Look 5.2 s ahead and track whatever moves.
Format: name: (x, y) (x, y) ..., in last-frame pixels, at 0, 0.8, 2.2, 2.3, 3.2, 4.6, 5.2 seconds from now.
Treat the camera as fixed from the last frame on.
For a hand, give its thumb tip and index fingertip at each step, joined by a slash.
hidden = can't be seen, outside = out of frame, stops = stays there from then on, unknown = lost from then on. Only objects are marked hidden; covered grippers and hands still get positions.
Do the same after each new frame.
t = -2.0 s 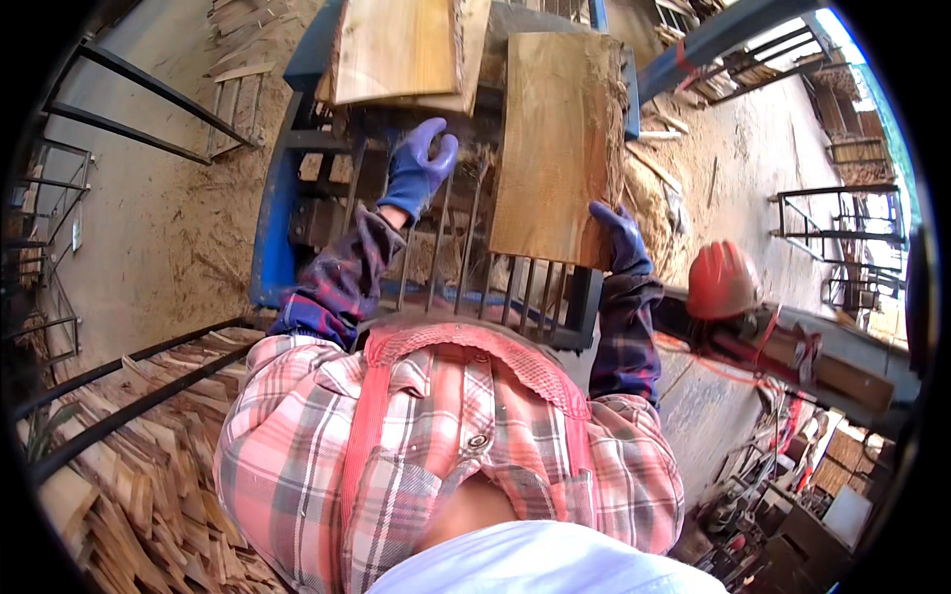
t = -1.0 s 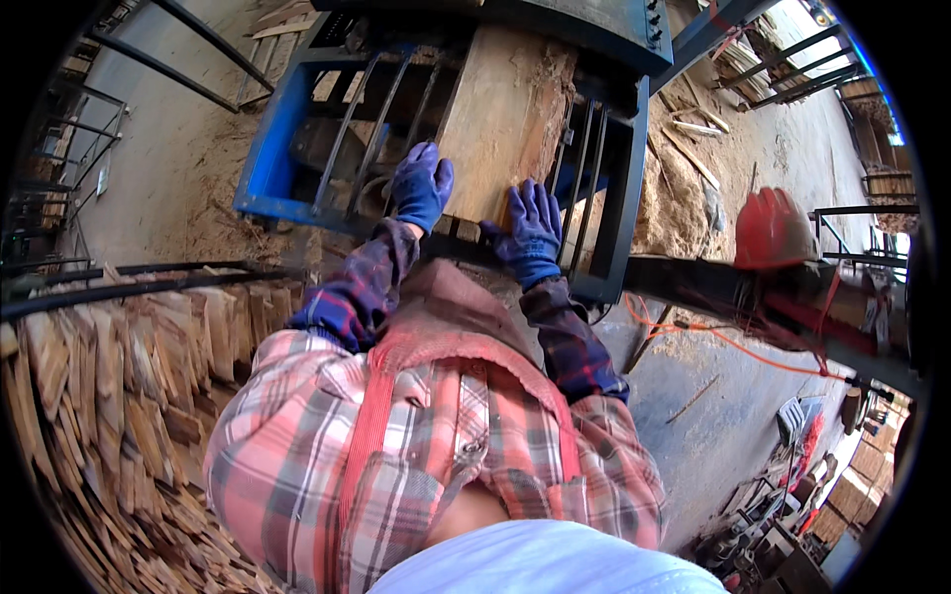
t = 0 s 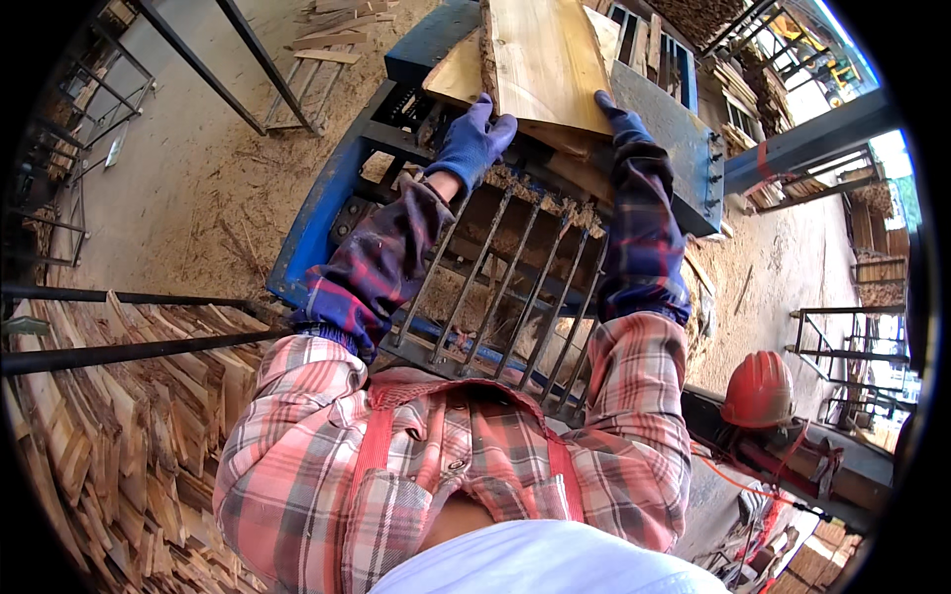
wide pale plank with dark edge: (544, 62) (568, 271) (548, 179) (541, 179) hidden hidden hidden
wide yellowish knotty plank: (458, 71) (458, 71) (458, 71) (458, 71) (659, 228) (547, 225) (569, 193)
left hand: (505, 115)/(492, 114) (488, 277)/(485, 255) (490, 166)/(486, 165) (443, 112)/(448, 112) (632, 251)/(628, 212) (462, 233)/(457, 219) (504, 182)/(489, 181)
right hand: (594, 92)/(603, 113) (568, 343)/(566, 339) (557, 235)/(585, 212) (587, 158)/(585, 161) (665, 286)/(658, 267) (536, 333)/(575, 299) (567, 281)/(599, 250)

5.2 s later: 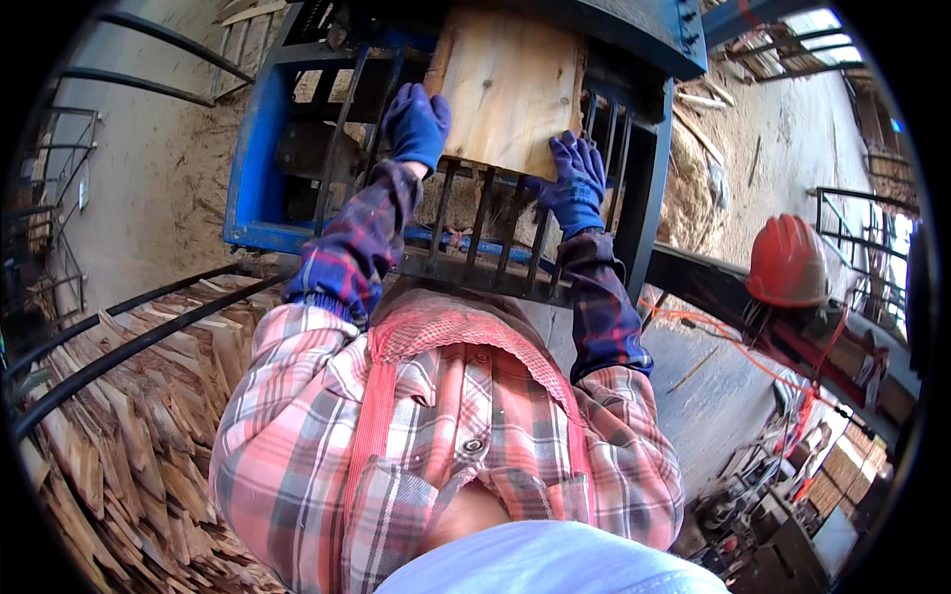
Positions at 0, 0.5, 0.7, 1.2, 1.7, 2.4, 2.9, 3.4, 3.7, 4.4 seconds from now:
wide yellowish knotty plank: (510, 89) (489, 47) hidden hidden hidden hidden hidden hidden hidden hidden
rough sawdust-covered plank: hidden outside outside (514, 104) (588, 95) (504, 122) (416, 99) (442, 69) (468, 52) hidden
narrow rough brown plank: hidden hidden hidden outside outside outside outside outside outside (528, 91)
left hand: (439, 95)/(425, 98) outside outside (468, 57)/(483, 61) (575, 5)/outside (442, 129)/(439, 115) (351, 123)/(352, 115) (385, 98)/(378, 104) outside (520, 212)/(520, 207)
right hand: (531, 179)/(556, 140) outside outside (529, 216)/(523, 202) (649, 87)/(676, 68) (565, 127)/(559, 134) (452, 191)/(470, 142) (467, 168)/(485, 125) (492, 134)/(511, 96) (571, 58)/(561, 57)

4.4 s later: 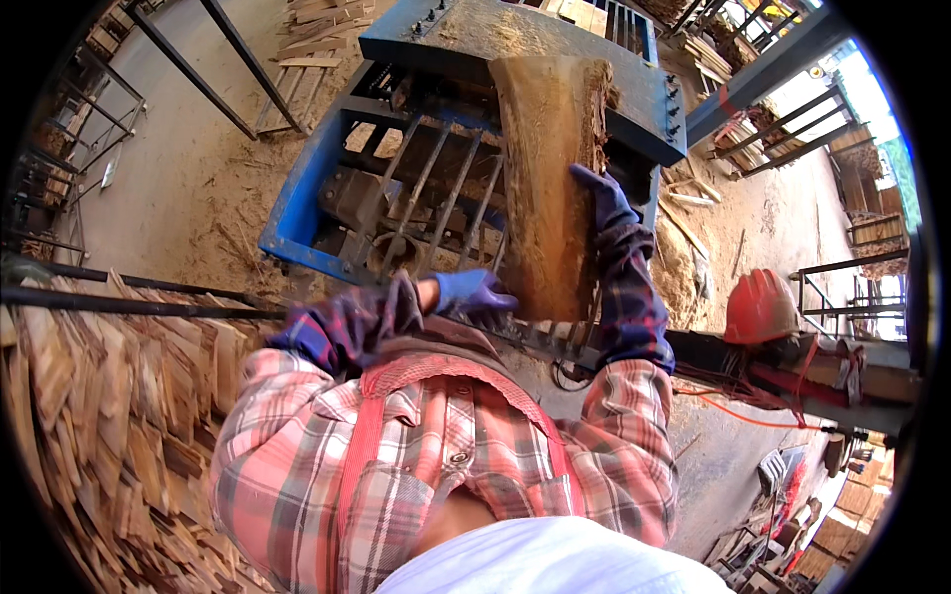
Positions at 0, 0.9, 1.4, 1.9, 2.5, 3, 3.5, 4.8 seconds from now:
narrow rough brown plank: (553, 186) (446, 205) (459, 173) (468, 147) hidden hidden hidden hidden
left hand: (512, 310)/(511, 306) (407, 192)/(404, 186) (441, 200)/(439, 192) (350, 308)/(348, 309) (273, 392)/(273, 389) (179, 504)/(175, 497) unknown
right hand: (576, 167)/(566, 166) (454, 293)/(482, 225) (467, 262)/(489, 222) (436, 168)/(440, 147) (265, 297)/(255, 279) (102, 400)/(87, 385) unknown

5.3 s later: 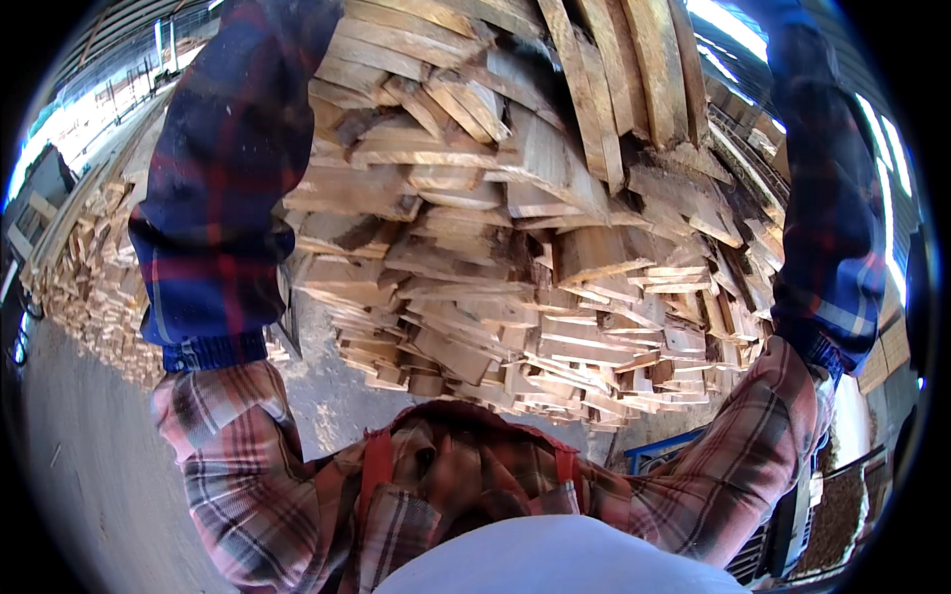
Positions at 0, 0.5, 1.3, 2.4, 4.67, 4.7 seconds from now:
narrow slab with patchy bark: hidden hidden hidden (786, 510) (744, 502) (743, 501)
wide pale curved plank: hidden hidden (806, 194) (774, 491) hidden hidden

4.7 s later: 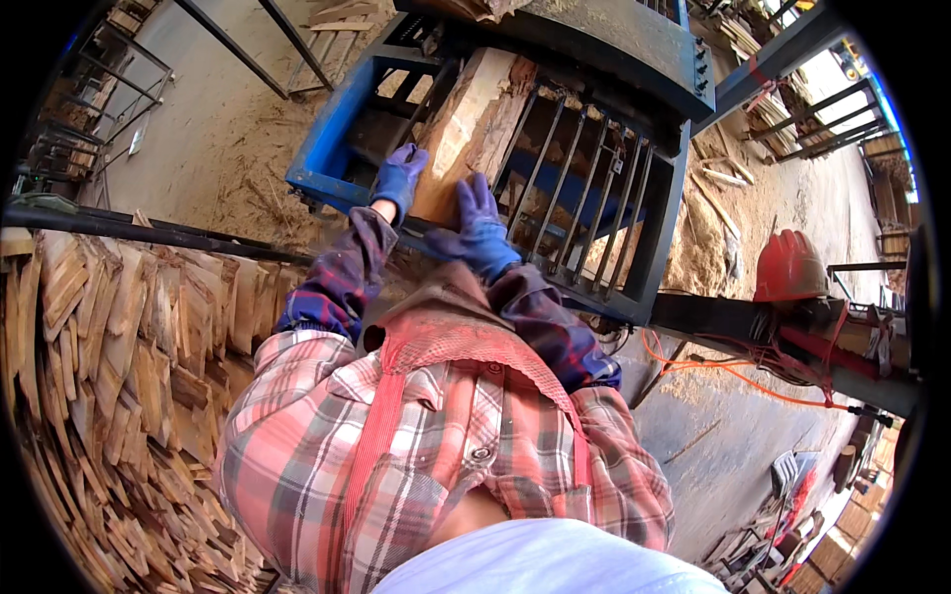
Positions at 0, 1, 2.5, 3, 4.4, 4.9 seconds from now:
narrow slab with patchy bark: (473, 131) (547, 106) hidden hidden hidden hidden
orange slab with grey bark: hidden (589, 20) (494, 115) (520, 104) hidden hidden
narrow pale plank with bark edges: hidden outside hidden outside (496, 111) (529, 92)
left hand: (427, 149)/(424, 147) (537, 58)/(531, 47) (446, 164)/(440, 151) (489, 7)/(486, 15) (451, 147)/(441, 135) (522, 0)/outside
right hand: (436, 232)/(465, 181) (589, 62)/(576, 66) (458, 215)/(471, 177) (570, 32)/(550, 37) (458, 213)/(484, 164) (588, 37)/(572, 39)

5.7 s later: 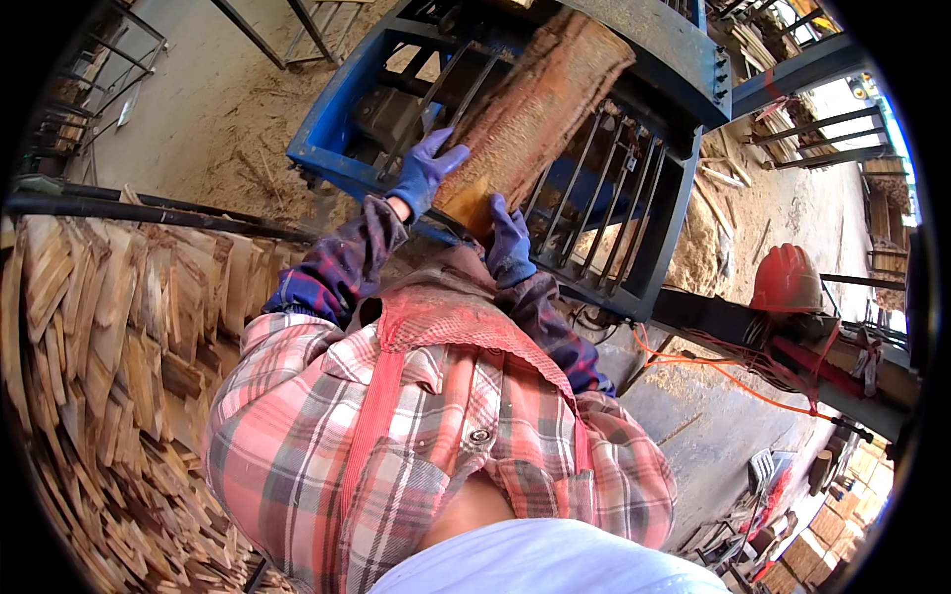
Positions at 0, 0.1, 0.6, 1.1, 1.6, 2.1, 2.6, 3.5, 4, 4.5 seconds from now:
reddish bark-covered slab: (532, 122) (501, 122) (500, 113) (516, 68) hidden hidden hidden hidden hidden hidden
wide pale curved plank: outside outside outside outside (518, 69) (459, 161) (478, 131) (518, 88) (544, 55) hidden
left hand: (466, 150)/(455, 133) (447, 147)/(437, 132) (441, 150)/(432, 140) outside (428, 155)/(450, 170) (347, 157)/(385, 150) (430, 173)/(449, 170) (472, 140)/(469, 139) (519, 79)/(513, 77) (391, 227)/(394, 221)
right hand: (496, 198)/(492, 197) (477, 191)/(478, 181) (451, 221)/(478, 173) (496, 123)/(519, 98) (532, 30)/(529, 24) (524, 142)/(513, 120) (491, 201)/(527, 172) (499, 208)/(529, 169) (548, 127)/(567, 109) (389, 287)/(388, 278)

